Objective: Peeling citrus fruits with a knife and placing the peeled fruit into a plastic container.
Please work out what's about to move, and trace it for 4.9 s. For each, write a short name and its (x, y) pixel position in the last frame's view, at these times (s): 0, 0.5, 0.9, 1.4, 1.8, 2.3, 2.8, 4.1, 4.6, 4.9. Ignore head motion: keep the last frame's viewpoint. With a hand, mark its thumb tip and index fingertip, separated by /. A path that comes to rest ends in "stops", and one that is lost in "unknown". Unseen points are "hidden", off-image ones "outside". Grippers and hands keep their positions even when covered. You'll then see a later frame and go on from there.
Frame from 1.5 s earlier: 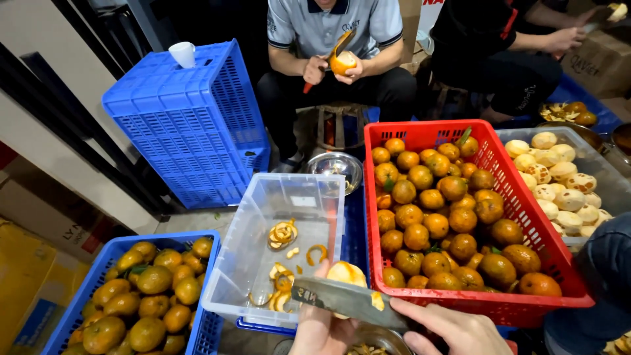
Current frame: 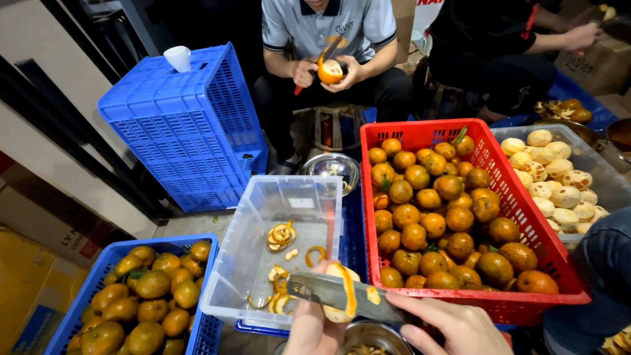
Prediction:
peeled citrus fruit: (339, 292) (342, 287) (351, 298) (360, 315) (332, 296) (333, 297) (338, 291) (348, 305) (333, 286) (339, 289)
broad-bladed knife: (359, 300) (360, 300) (353, 298) (356, 300) (387, 288) (392, 317) (353, 318) (397, 276) (350, 321) (345, 314)
left hand: (323, 261)/(337, 263) (316, 257)/(341, 261) (327, 263)/(347, 265) (353, 281)/(371, 284) (311, 262)/(335, 271) (314, 271)/(336, 276) (316, 266)/(341, 279) (322, 269)/(356, 276) (309, 263)/(335, 268) (318, 266)/(345, 276)
right hand: (405, 331)/(391, 295) (409, 332)/(396, 296) (404, 330)/(389, 295) (405, 334)/(384, 287) (417, 320)/(395, 296) (399, 324)/(383, 313) (402, 346)/(384, 311) (423, 309)/(404, 277) outside/(386, 308) (395, 348)/(381, 299)

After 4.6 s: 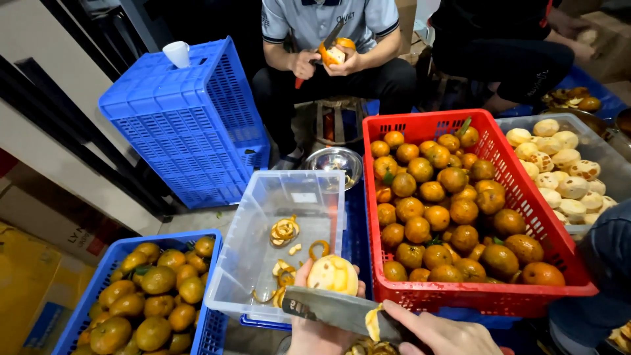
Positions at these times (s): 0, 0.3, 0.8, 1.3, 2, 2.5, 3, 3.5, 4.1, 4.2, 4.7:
peeled citrus fruit: (333, 280) (339, 283) (350, 293) (356, 303) (354, 318) (315, 276) (336, 271) (354, 292) (291, 271) (289, 272) (225, 280)
broad-bladed knife: (351, 315) (346, 308) (344, 302) (346, 303) (387, 261) (384, 335) (349, 290) (349, 278) (386, 332) (377, 347) (394, 349)
left hand: (309, 258)/(335, 262) (318, 260)/(345, 270) (329, 264)/(349, 267) (337, 277)/(357, 273) (346, 281)/(372, 292) (293, 255)/(318, 257) (314, 262)/(323, 259) (340, 276)/(343, 272) (273, 253)/(294, 255) (269, 255)/(294, 256) (204, 267)/(233, 267)
right hand: (405, 350)/(388, 301) (397, 341)/(382, 292) (400, 341)/(382, 287) (402, 337)/(379, 288) (420, 303)/(400, 275) (385, 341)/(380, 330) (390, 326)/(379, 286) (389, 318)/(377, 278) (374, 354)/(360, 326) outside/(377, 344) outside/(395, 336)

